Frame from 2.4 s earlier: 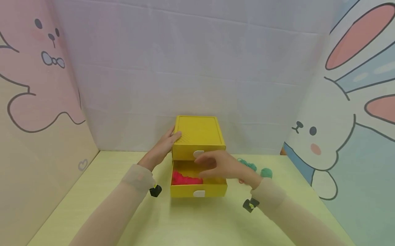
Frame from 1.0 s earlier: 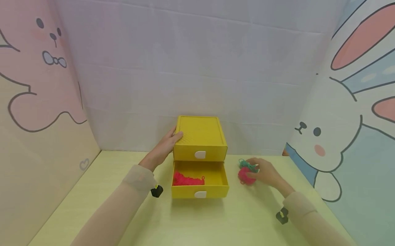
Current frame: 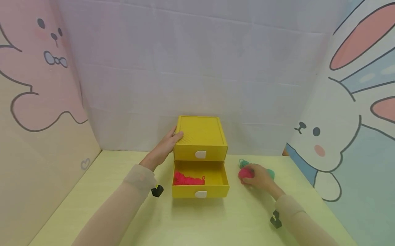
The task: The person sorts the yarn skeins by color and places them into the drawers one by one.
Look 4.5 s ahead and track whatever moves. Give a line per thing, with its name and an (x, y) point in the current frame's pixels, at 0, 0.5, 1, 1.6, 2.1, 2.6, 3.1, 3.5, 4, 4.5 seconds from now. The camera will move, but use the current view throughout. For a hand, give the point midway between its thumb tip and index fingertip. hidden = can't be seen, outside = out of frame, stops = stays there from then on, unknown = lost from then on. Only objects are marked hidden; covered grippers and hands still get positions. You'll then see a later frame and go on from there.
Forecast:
pink yarn skein: (246, 175) (246, 175) (246, 169) (232, 168) (219, 172) (213, 177) (210, 178) (210, 179) stops
right hand: (242, 174) (242, 176) (242, 170) (226, 170) (214, 174) (208, 179) (204, 181) (205, 181) (215, 172) (230, 174)

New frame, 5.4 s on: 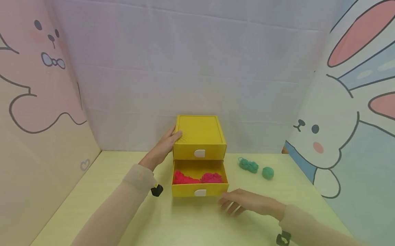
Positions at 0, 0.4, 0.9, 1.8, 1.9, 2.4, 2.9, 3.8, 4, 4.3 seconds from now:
yellow middle drawer: (200, 182) (200, 183) (198, 179) (198, 171) (198, 171) (198, 167) stops
right hand: (220, 201) (206, 197) (197, 187) (197, 173) (196, 172) (196, 169) (196, 169) (201, 173) (204, 176) (206, 181)

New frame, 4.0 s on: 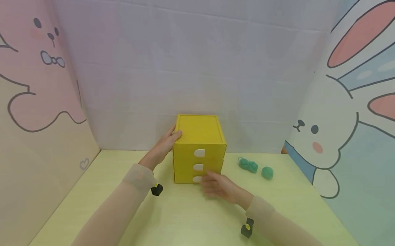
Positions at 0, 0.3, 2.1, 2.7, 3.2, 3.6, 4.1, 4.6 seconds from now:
right hand: (203, 176) (205, 180) (195, 181) (195, 182) (195, 184) (195, 187) (194, 192) unknown

